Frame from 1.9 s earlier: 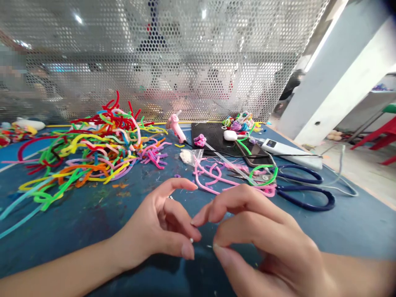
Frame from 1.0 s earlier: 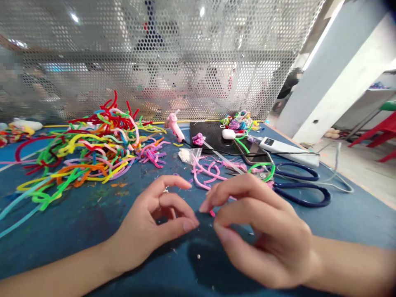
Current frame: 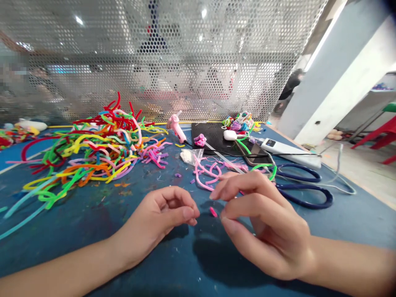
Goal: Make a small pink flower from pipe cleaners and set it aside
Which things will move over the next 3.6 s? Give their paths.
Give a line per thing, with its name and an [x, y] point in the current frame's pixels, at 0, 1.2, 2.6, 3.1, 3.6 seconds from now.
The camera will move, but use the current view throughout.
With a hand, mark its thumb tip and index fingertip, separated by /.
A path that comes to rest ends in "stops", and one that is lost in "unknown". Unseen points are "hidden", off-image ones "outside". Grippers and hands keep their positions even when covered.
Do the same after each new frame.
thin clear thread: hidden [208, 246] [208, 235] hidden hidden
left hand: [199, 211]/[193, 210] [201, 252]/[204, 205] [202, 240]/[206, 202] [204, 232]/[205, 200] [202, 224]/[191, 203]
right hand: [229, 218]/[225, 227] [219, 241]/[211, 262] [218, 233]/[216, 250] [212, 228]/[213, 244] [205, 224]/[196, 227]

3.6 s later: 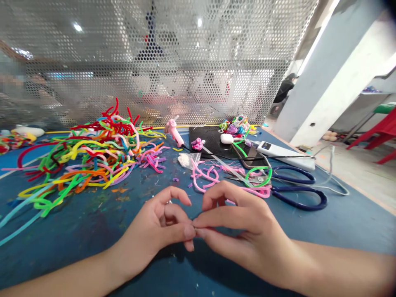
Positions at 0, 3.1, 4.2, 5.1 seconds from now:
left hand: [198, 229]/[188, 207] [196, 211]/[186, 202] [191, 203]/[178, 195] [191, 202]/[178, 190]
right hand: [201, 229]/[192, 232] [228, 131]/[234, 130] [196, 208]/[198, 215] [197, 216]/[199, 203]

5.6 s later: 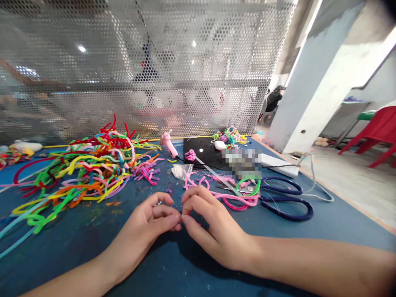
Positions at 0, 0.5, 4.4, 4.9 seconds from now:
right hand: [186, 218]/[185, 225] [179, 227]/[174, 225] [183, 140]/[185, 137] [200, 142]/[203, 146]

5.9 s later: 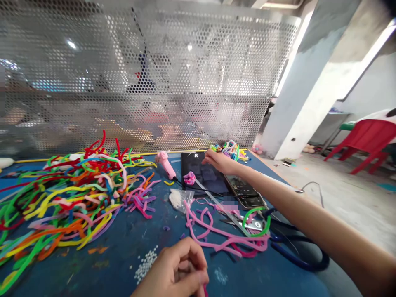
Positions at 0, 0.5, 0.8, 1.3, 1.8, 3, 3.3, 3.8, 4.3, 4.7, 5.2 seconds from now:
left hand: [210, 277]/[202, 273] [213, 273]/[203, 271] [211, 271]/[202, 269] [211, 272]/[203, 270] [211, 272]/[202, 270] [209, 279]/[198, 272] [198, 267]/[189, 264] outside outside [194, 289]/outside [205, 289]/[197, 292]
right hand: [206, 158]/[206, 162] [207, 161]/[206, 164] [205, 161]/[205, 166] [207, 166]/[208, 172] [209, 160]/[209, 164] [210, 221]/[212, 232] [211, 263]/[208, 270] [214, 282]/[210, 296] [209, 277]/[211, 291] [203, 277]/[206, 289] [201, 292]/[206, 296]

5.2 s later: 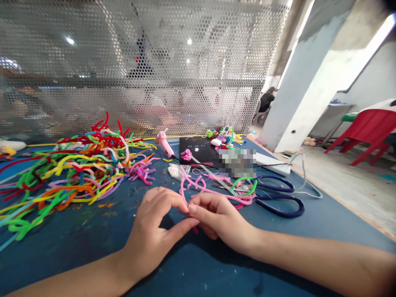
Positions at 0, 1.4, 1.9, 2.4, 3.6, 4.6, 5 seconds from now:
left hand: [192, 215]/[185, 215] [204, 249]/[212, 257] [190, 214]/[192, 218] [196, 221]/[199, 226] [203, 247]/[215, 250] [214, 261]/[217, 267] [211, 256]/[215, 262]
right hand: [186, 206]/[192, 219] [202, 186]/[181, 197] [190, 200]/[193, 208] [215, 170]/[176, 195] [199, 186]/[177, 198] [199, 178]/[177, 200] [207, 179]/[178, 199]

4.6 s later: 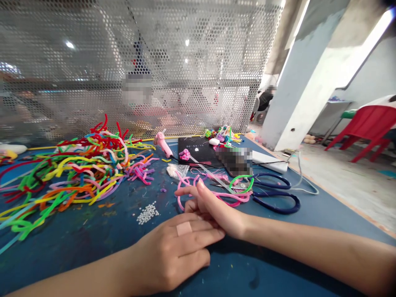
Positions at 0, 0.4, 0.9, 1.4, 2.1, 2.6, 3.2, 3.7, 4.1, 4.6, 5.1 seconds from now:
left hand: [209, 256]/[213, 262] [206, 251]/[211, 257] [183, 203]/[179, 193] [189, 210]/[196, 185] [193, 204]/[192, 183] [184, 196]/[168, 193] [184, 196]/[186, 196] [193, 214]/[191, 200] [192, 221]/[193, 204] [193, 220]/[192, 207] [193, 223]/[190, 211]
right hand: [195, 177]/[174, 199] [202, 177]/[175, 198] [208, 169]/[179, 194] [208, 167]/[178, 183] [193, 181]/[188, 205] [189, 201]/[191, 204] [205, 213]/[201, 220] [209, 224]/[207, 228] [208, 239]/[208, 249] [211, 239]/[211, 247] [207, 236]/[208, 244]

